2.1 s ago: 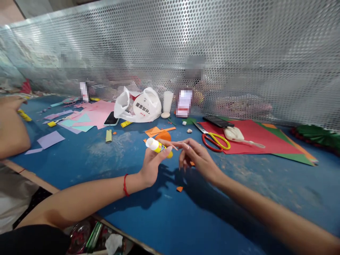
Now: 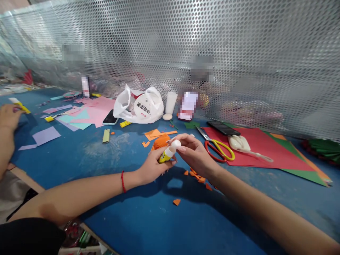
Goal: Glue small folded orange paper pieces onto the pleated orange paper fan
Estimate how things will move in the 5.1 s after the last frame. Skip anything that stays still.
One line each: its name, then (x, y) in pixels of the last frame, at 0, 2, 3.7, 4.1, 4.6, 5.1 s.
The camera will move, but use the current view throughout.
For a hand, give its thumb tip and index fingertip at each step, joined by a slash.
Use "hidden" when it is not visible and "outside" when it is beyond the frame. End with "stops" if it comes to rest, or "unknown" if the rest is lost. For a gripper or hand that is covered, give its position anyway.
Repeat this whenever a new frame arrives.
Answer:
yellow glue stick: (169, 152) hidden outside hidden hidden hidden
yellow glue stick: (125, 123) (125, 123) (125, 123) (125, 123) (127, 127) (164, 173)
yellow glue stick cap: hidden hidden hidden hidden (133, 127) (174, 158)
right hand: (178, 147)/(175, 142) (175, 172)/(163, 135) (164, 189)/(147, 186) outside outside (160, 179)/(167, 172)

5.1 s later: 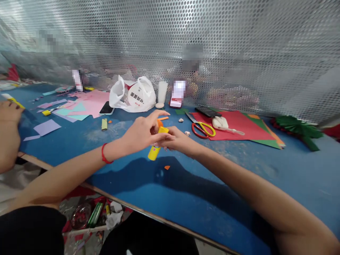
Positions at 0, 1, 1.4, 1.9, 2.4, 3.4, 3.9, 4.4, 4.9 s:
yellow glue stick: (157, 145) (228, 95) (185, 125) (172, 148) (169, 168) (141, 128) (143, 129) (135, 121) (142, 128)
yellow glue stick cap: (163, 132) (161, 151) (134, 119) stops
white tissue roll: (162, 93) (162, 93) (162, 93) (162, 93) (162, 93) (162, 93) (161, 92) (153, 113) (165, 117)
left hand: (169, 133)/(167, 117) (161, 151)/(167, 153) (138, 115)/(138, 113) (174, 156)/(185, 138) (177, 175)/(180, 175) (149, 122)/(143, 132) (152, 124)/(147, 130) (149, 116)/(145, 118) (152, 120)/(150, 121)
right hand: (151, 143)/(157, 140) (237, 90)/(238, 93) (182, 133)/(187, 127) (169, 156)/(169, 145) (163, 173)/(164, 173) (157, 84)/(157, 81) (157, 88)/(162, 78) (157, 109)/(159, 103) (164, 114)/(161, 113)

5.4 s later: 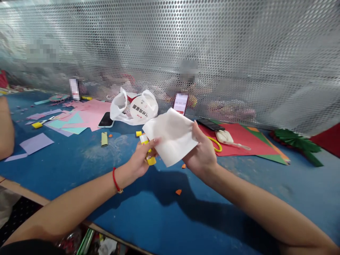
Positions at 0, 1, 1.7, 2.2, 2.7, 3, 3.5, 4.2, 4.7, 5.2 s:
yellow glue stick: (148, 149) (153, 152) (158, 153) (166, 160) (164, 160) (159, 148) (157, 137) (159, 142) (157, 141) (145, 138)
white tissue roll: (173, 135) (174, 156) (183, 141) (171, 118) (164, 106) stops
white tissue sheet: hidden (193, 141) (201, 114) (179, 101) (170, 96) (176, 118) (176, 139) (176, 167) (172, 168) (176, 142)
left hand: (163, 139)/(157, 143) (172, 166)/(172, 153) (173, 156)/(173, 148) (173, 170)/(172, 168) (172, 163)/(175, 162) (165, 143)/(168, 140) (156, 130)/(162, 124) (162, 139)/(167, 133) (160, 138)/(163, 132) (154, 131)/(154, 134)
right hand: (193, 118)/(181, 118) (181, 133)/(187, 142) (182, 127)/(195, 125) unknown

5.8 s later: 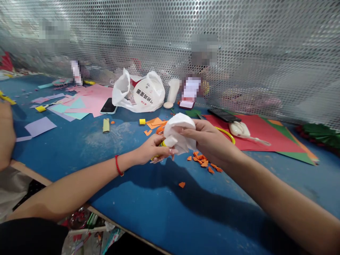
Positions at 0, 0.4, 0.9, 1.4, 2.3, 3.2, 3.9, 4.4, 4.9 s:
yellow glue stick: (164, 147) (164, 141) (164, 143) (162, 144) (164, 145) (165, 150) (164, 149) (159, 144) (156, 134)
left hand: (179, 152)/(171, 156) (180, 146)/(169, 148) (181, 145)/(170, 148) (180, 143)/(169, 149) (180, 142)/(173, 149) (180, 146)/(167, 154) (180, 146)/(174, 152) (173, 138)/(169, 146) (175, 137)/(164, 135)
right hand: (176, 131)/(172, 130) (179, 119)/(174, 125) (182, 122)/(178, 128) (183, 123)/(180, 127) (184, 120)/(180, 123) (187, 123)/(183, 130) (186, 123)/(183, 128) (190, 118)/(185, 124) (186, 120)/(183, 118)

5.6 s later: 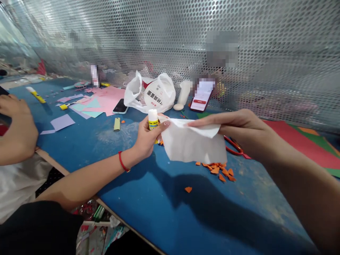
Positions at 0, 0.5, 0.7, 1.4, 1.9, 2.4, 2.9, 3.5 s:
yellow glue stick: (154, 122) (163, 129) (169, 139) (170, 140) (173, 140) (170, 140) (150, 128) (155, 137)
white tissue sheet: (192, 140) (201, 124) (196, 134) (193, 142) (197, 142) (200, 141) (191, 144) (198, 145)
left hand: (171, 121)/(164, 121) (180, 133)/(173, 133) (185, 145)/(177, 144) (183, 144)/(178, 143) (184, 148)/(178, 146) (183, 145)/(174, 147) (169, 127)/(163, 121) (176, 138)/(178, 135)
right hand: (204, 127)/(192, 126) (209, 120)/(209, 105) (202, 129)/(199, 130) (195, 140)/(182, 138) (199, 139)/(190, 141) (197, 131)/(194, 131) (195, 128)/(197, 127) (207, 131)/(203, 139)

